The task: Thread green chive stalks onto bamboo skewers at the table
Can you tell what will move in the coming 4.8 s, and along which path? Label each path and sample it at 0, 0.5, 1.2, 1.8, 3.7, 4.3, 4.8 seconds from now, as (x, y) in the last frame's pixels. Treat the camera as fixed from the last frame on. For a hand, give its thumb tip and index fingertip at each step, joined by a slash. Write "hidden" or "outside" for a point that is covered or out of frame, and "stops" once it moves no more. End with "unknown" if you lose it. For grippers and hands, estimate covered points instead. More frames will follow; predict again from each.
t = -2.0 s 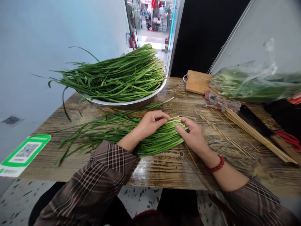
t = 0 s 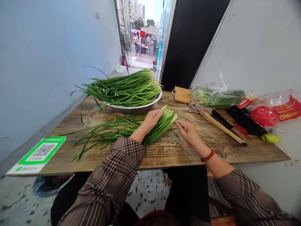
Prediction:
bunch of chives threaded on a skewer: (158, 127) (160, 128) (159, 126) (165, 130) (184, 91) (239, 88) (199, 109)
bamboo skewer: hidden hidden hidden hidden (234, 138) (274, 130) hidden
single chive stalk: hidden hidden hidden hidden hidden (143, 113) (141, 63)
left hand: (164, 112)/(163, 118) (166, 112)/(161, 118) (175, 111)/(172, 111) (184, 110)/(178, 108) (185, 109)/(182, 108) (139, 117)/(138, 112) (145, 81)/(145, 64)
right hand: (176, 124)/(171, 125) (175, 122)/(172, 126) (182, 113)/(179, 103) (180, 97)/(178, 102) (242, 69)/(233, 81) outside/(297, 79) unknown

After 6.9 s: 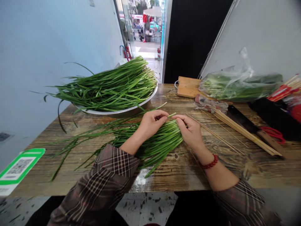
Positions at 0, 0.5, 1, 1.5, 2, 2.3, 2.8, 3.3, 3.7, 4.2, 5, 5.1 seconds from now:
bunch of chives threaded on a skewer: (161, 142) (160, 142) (161, 142) (160, 142) (158, 138) (152, 132) (152, 132) (152, 131) (153, 132) (152, 133) (97, 166) (158, 123)
bamboo skewer: (194, 157) (193, 157) (194, 157) (193, 156) hidden hidden hidden hidden hidden hidden (206, 196) hidden
left hand: (167, 118)/(169, 118) (167, 118)/(170, 118) (167, 119)/(170, 120) (168, 121)/(172, 123) (169, 118)/(168, 124) (160, 109)/(160, 114) (164, 110)/(158, 119) (161, 108)/(159, 116) (163, 109)/(157, 119) (162, 109)/(157, 118) (187, 153)/(149, 76) (160, 133)/(134, 75)
right hand: (178, 120)/(172, 119) (177, 120)/(172, 119) (177, 120)/(174, 113) (177, 119)/(174, 118) unknown

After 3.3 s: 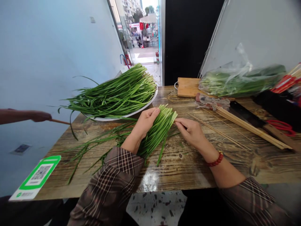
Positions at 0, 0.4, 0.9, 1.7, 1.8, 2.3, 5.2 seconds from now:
bunch of chives threaded on a skewer: (155, 132) (156, 134) (155, 135) (108, 166) (156, 125) (233, 83) (130, 86)
left hand: (162, 110)/(161, 118) (163, 111)/(159, 121) (163, 112)/(159, 120) (186, 150)/(145, 86) (161, 134)/(133, 85) (94, 127)/(84, 85) (130, 90)/(127, 88)
right hand: (176, 125)/(172, 123) (177, 125)/(174, 127) (178, 123)/(176, 124) (158, 105)/(157, 106) unknown

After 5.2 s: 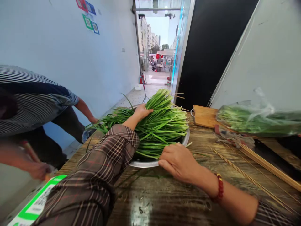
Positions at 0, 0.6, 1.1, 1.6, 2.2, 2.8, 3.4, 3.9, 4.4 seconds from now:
right hand: (157, 163)/(164, 165) (173, 123)/(175, 124) (176, 115)/(173, 114) (173, 131)/(164, 126) (174, 122)/(172, 121) (181, 118)/(185, 117) (181, 107)/(179, 105) (168, 96)/(169, 92) (175, 101)/(180, 98)

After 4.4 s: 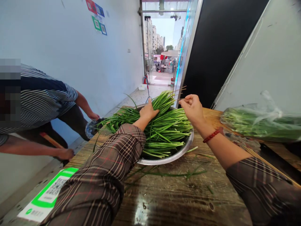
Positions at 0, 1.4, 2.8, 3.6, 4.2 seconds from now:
bunch of chives threaded on a skewer: (159, 103) (164, 105) (161, 110) stops
handful of loose chives: (167, 130) (168, 136) (170, 133) (169, 133) hidden
left hand: (159, 111)/(150, 98) (162, 111)/(156, 99) (172, 137)/(174, 123) (169, 138)/(174, 119) unknown
right hand: (181, 101)/(186, 98) (165, 147)/(169, 129) (207, 146)/(201, 136) (190, 138)/(188, 139) (207, 129)/(200, 125)

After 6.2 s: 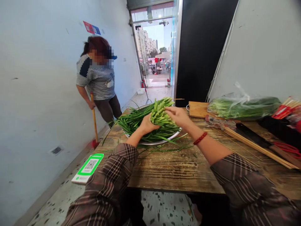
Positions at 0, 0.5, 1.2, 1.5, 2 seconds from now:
handful of loose chives: (155, 121) (144, 118) stops
left hand: (161, 125)/(159, 116) (155, 119)/(151, 112) stops
right hand: (166, 110)/(164, 110) (179, 136)/(168, 129) (171, 124)/(169, 119) (163, 134)/(159, 134) (159, 138)/(158, 140)

